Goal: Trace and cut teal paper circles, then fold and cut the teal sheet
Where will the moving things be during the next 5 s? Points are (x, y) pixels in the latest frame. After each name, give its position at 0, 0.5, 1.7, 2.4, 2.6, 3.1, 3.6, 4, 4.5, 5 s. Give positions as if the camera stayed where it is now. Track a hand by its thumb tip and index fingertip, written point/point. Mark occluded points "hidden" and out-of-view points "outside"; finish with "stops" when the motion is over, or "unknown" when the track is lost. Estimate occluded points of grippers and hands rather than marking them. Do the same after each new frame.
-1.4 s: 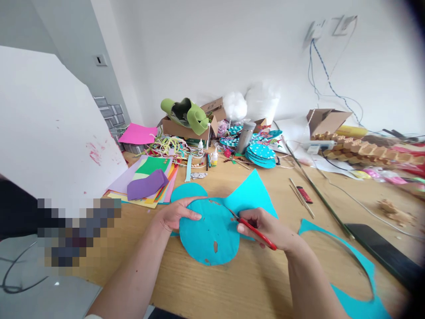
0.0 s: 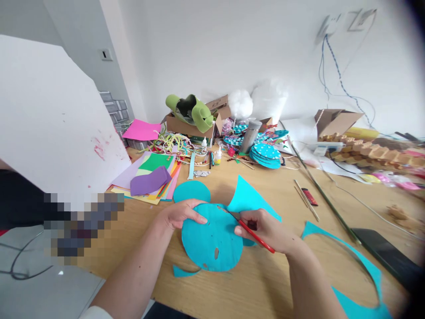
red-handled scissors: (252, 233) (251, 231) (251, 236) (251, 238) (253, 240) (253, 241) (255, 242) (254, 242) stops
teal paper-covered disc: (212, 237) (212, 238) (213, 243) (212, 244) (212, 247) (213, 248) (213, 248) (212, 249) stops
teal paper sheet: (251, 200) (251, 201) (247, 203) (241, 207) (239, 207) stops
left hand: (206, 223)/(219, 211) (207, 224)/(219, 210) (208, 230)/(221, 219) (208, 231)/(222, 222) (210, 234)/(222, 225) stops
right hand: (232, 231)/(252, 234) (233, 232)/(254, 234) (232, 240)/(251, 238) (234, 245)/(254, 242) (236, 251)/(254, 244) (236, 251)/(255, 245) (236, 250)/(255, 246) (235, 249)/(254, 245) (235, 250)/(254, 246) (232, 245)/(254, 244)

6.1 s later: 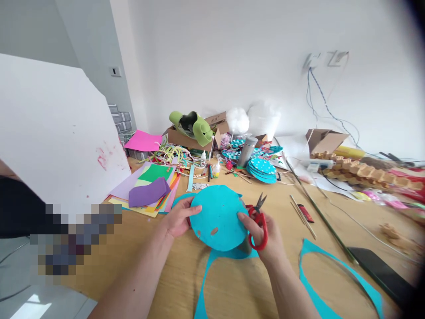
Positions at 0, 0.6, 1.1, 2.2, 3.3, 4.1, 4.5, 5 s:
red-handled scissors: (257, 222) (255, 230) (249, 241) (248, 242) (245, 243) (253, 227) (261, 222) (260, 222)
teal paper-covered disc: (218, 218) (202, 219) (207, 228) (207, 231) (207, 238) (198, 191) (222, 209) (224, 204)
left hand: (203, 207)/(207, 201) (188, 201)/(192, 196) (201, 210)/(203, 205) (201, 211)/(204, 208) (203, 217)/(204, 215) (186, 194)/(187, 185) (205, 209)/(206, 193) (221, 224)/(214, 202)
right hand: (237, 214)/(246, 224) (239, 221)/(243, 226) (230, 234)/(243, 243) (228, 237)/(246, 243) (226, 238)/(244, 244) (241, 216)/(244, 229) (245, 210)/(253, 222) (243, 210)/(252, 223)

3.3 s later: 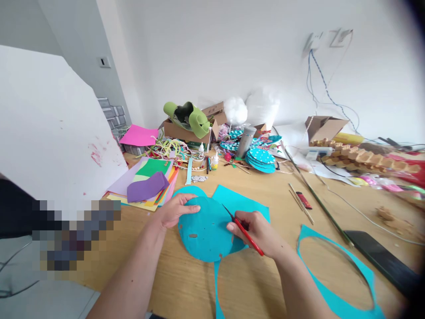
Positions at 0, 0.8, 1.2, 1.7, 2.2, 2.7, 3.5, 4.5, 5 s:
red-handled scissors: (244, 232) (252, 216) (260, 211) (259, 211) (280, 206) (264, 196) (266, 210) (260, 199) (265, 217)
teal paper-covered disc: (206, 229) (196, 184) (221, 200) (222, 195) (253, 185) (246, 182) (240, 182) stops
teal paper sheet: (240, 203) (240, 203) (240, 203) (240, 203) (240, 203) (241, 211) (227, 212) (216, 242) (213, 241)
left hand: (202, 209)/(203, 207) (183, 187)/(185, 178) (203, 200)/(203, 185) (220, 214)/(212, 193) (210, 196)/(209, 197) (218, 230)/(221, 224) (192, 185)/(200, 187) (205, 216)/(209, 203) (204, 215)/(208, 205)
right hand: (225, 228)/(243, 233) (239, 206)/(243, 218) (244, 200)/(252, 212) (242, 200)/(251, 213) (269, 193)/(275, 205) (259, 182)/(260, 191) (268, 212)/(263, 210) (244, 205)/(257, 204) (259, 225)/(254, 200)

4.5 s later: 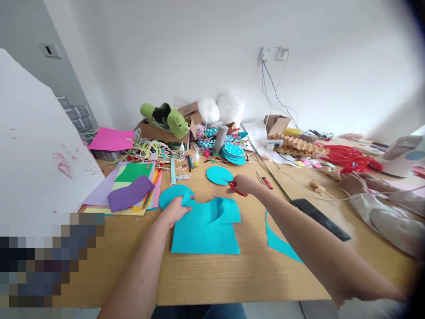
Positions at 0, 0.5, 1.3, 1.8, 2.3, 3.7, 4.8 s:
red-handled scissors: (236, 187) (242, 201) stops
teal paper sheet: (206, 230) (203, 230) (206, 231) (211, 237) (216, 252) (216, 252) (219, 261)
left hand: (194, 210)/(195, 198) (193, 209)/(195, 200) (194, 211)/(195, 201) (194, 215)/(196, 200) (180, 248)/(182, 232) (191, 294)/(197, 273) (188, 292)/(194, 272)
right hand: (225, 194)/(235, 192) (238, 209)/(232, 189) (235, 207)/(233, 199) (235, 312)/(228, 268) outside/(235, 285) (296, 284)/(295, 260) (251, 312)/(244, 290)

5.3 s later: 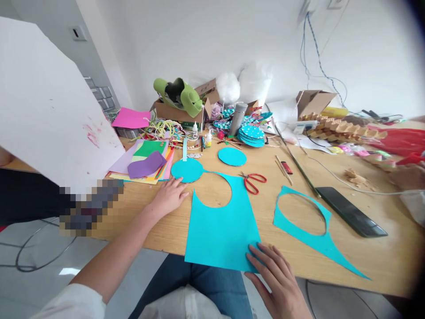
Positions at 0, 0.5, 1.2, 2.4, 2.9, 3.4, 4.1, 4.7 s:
teal paper sheet: (222, 229) (216, 227) (213, 227) (213, 223) stops
left hand: (187, 193)/(188, 186) (198, 222)/(203, 208) (186, 255)/(195, 251) (184, 241)/(179, 246) (182, 235)/(175, 243) (182, 234)/(173, 243) (174, 234)/(173, 243) (176, 235)/(174, 242)
right hand: (248, 275)/(245, 257) (237, 268)/(234, 251) (250, 271)/(240, 257) (247, 257)/(247, 262) (247, 252)/(248, 261) (245, 250)/(249, 262) stops

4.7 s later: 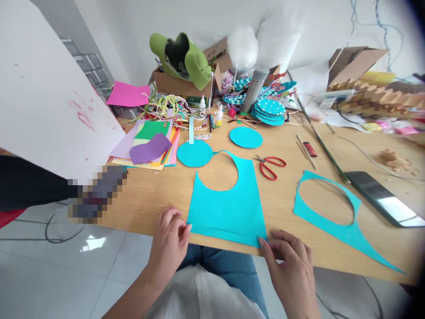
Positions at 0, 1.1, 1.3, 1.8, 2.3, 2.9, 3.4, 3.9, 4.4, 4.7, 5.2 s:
teal paper sheet: (226, 208) (236, 207) (235, 207) (234, 207) stops
left hand: (187, 224)/(185, 232) (180, 223)/(181, 227) (193, 241)/(201, 224) (210, 257)/(214, 230) (207, 256)/(214, 233) (204, 250)/(210, 235) (209, 251)/(217, 236) (227, 264)/(245, 237) (226, 259)/(252, 239) (226, 256)/(252, 238) (223, 263)/(230, 234)
right hand: (262, 242)/(267, 250) (266, 243)/(273, 249) (266, 243)/(272, 248) (265, 243)/(272, 248) (267, 242)/(273, 249) (268, 242)/(274, 250) (269, 242)/(274, 252) (270, 240)/(275, 253) (290, 248)/(290, 257) (256, 273)/(259, 248) (235, 273)/(245, 243)

